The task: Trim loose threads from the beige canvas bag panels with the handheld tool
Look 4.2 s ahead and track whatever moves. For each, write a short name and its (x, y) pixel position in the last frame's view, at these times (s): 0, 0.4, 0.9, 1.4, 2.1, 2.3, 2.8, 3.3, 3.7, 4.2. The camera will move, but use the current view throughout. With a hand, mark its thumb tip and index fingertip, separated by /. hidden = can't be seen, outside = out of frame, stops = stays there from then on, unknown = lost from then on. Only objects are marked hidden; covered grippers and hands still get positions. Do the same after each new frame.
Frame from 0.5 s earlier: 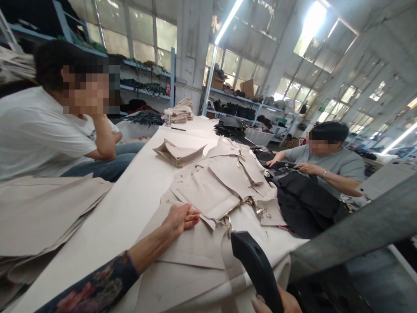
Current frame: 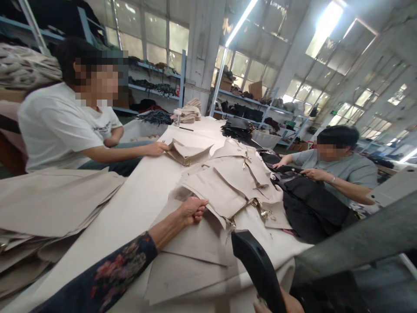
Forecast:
black handheld thread trimmer: hidden hidden (216, 291) (196, 300) (225, 245) (227, 231) (218, 226) (233, 241) (244, 229) (209, 241)
beige canvas bag panel: (214, 191) (184, 216) (172, 234) (168, 242) (176, 249) (174, 250) (172, 246) (172, 249) (166, 238) (156, 252)
left hand: (211, 200)/(201, 205) (176, 242)/(179, 252) (164, 279)/(173, 290) (166, 295)/(177, 305) (205, 206)/(203, 212) (201, 199)/(196, 204) (196, 202)/(199, 208) (193, 207)/(201, 209) (181, 187)/(186, 190) (178, 198)/(189, 193)

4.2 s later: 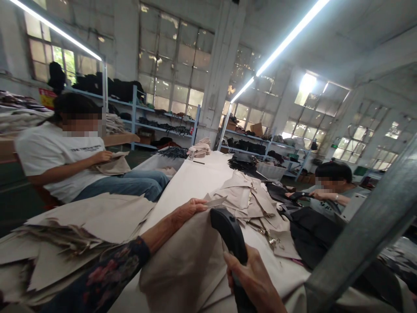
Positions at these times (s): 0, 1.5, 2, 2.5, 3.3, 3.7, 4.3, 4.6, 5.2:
black handheld thread trimmer: (231, 234) (253, 293) (214, 253) (230, 251) (218, 245) (213, 255) (227, 238) (236, 241) (224, 232)
beige canvas bag panel: (186, 261) (169, 228) stops
beige canvas bag panel: hidden (183, 265) (184, 269) (186, 284) (178, 293) (176, 294) (179, 284) (185, 280) (182, 275)
left hand: (210, 210)/(215, 209) (200, 263)/(203, 260) (185, 246)/(187, 245) (193, 262)/(196, 267) (191, 267)/(193, 275) (192, 267)/(193, 274) (187, 256)/(189, 262) (203, 238)/(205, 239) (206, 234)/(211, 236)
right hand: (225, 251)/(229, 261) outside (210, 268)/(215, 274) (225, 267)/(232, 281) (212, 259)/(221, 273) (209, 271)/(217, 279) (222, 247)/(228, 261) (231, 252)/(237, 265) (221, 241)/(225, 250)

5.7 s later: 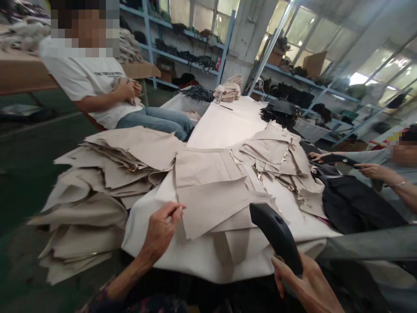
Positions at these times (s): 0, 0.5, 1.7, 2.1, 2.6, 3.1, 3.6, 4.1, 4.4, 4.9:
black handheld thread trimmer: (278, 235) (239, 287) (194, 199) (272, 225) (287, 271) (248, 254) (226, 228) (241, 227) (252, 226) (299, 309)
beige canvas bag panel: (214, 206) (212, 208) (217, 203) (204, 207) (211, 197) (213, 186) (209, 184) (209, 167) (209, 175) (228, 201)
left hand: (186, 209)/(190, 208) (194, 237)/(195, 235) (193, 238)/(203, 238) (189, 247)/(187, 247) (197, 216)/(205, 212) (203, 198)/(198, 200) (201, 195)/(202, 199) (202, 177)/(208, 176) (201, 182)/(205, 183) (233, 239)/(231, 236)
right hand: (271, 255)/(281, 280) outside/(237, 310) (191, 215)/(198, 216) (265, 248)/(273, 265) (283, 299)/outside (244, 286)/(244, 282) (223, 252)/(225, 246) unknown

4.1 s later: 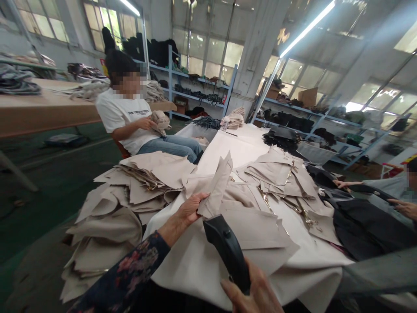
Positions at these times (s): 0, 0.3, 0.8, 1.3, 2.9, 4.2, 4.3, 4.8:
black handheld thread trimmer: (246, 240) (255, 238) outside outside hidden hidden (209, 207) (217, 201)
beige canvas bag panel: (217, 187) (217, 194) (234, 217) (232, 219) (229, 220) (196, 223) (192, 226) (196, 226)
left hand: (211, 195)/(216, 194) (210, 200)/(214, 200) (239, 254)/(237, 252) (250, 274)/(249, 281) (199, 205)/(200, 213) (192, 187)/(194, 195) (190, 193)/(192, 203) (198, 194)/(202, 192)

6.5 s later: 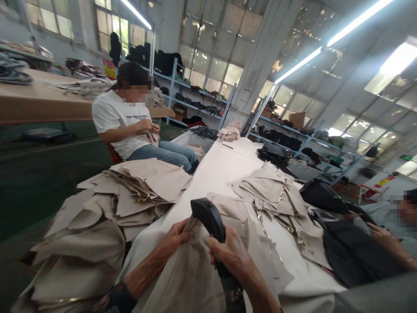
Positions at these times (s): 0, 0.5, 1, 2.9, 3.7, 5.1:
black handheld thread trimmer: (211, 221) (305, 243) (317, 306) (244, 223) (224, 226) hidden
beige canvas bag panel: (189, 274) (200, 177) (220, 240) (211, 231) (204, 231) hidden
left hand: (196, 233)/(203, 220) (217, 147)/(227, 144) (227, 246)/(233, 243) (217, 209)/(220, 210) (186, 212)/(191, 206) unknown
right hand: (208, 237)/(211, 241) (297, 263)/(305, 294) outside (239, 235)/(243, 241) (217, 240)/(222, 248) unknown

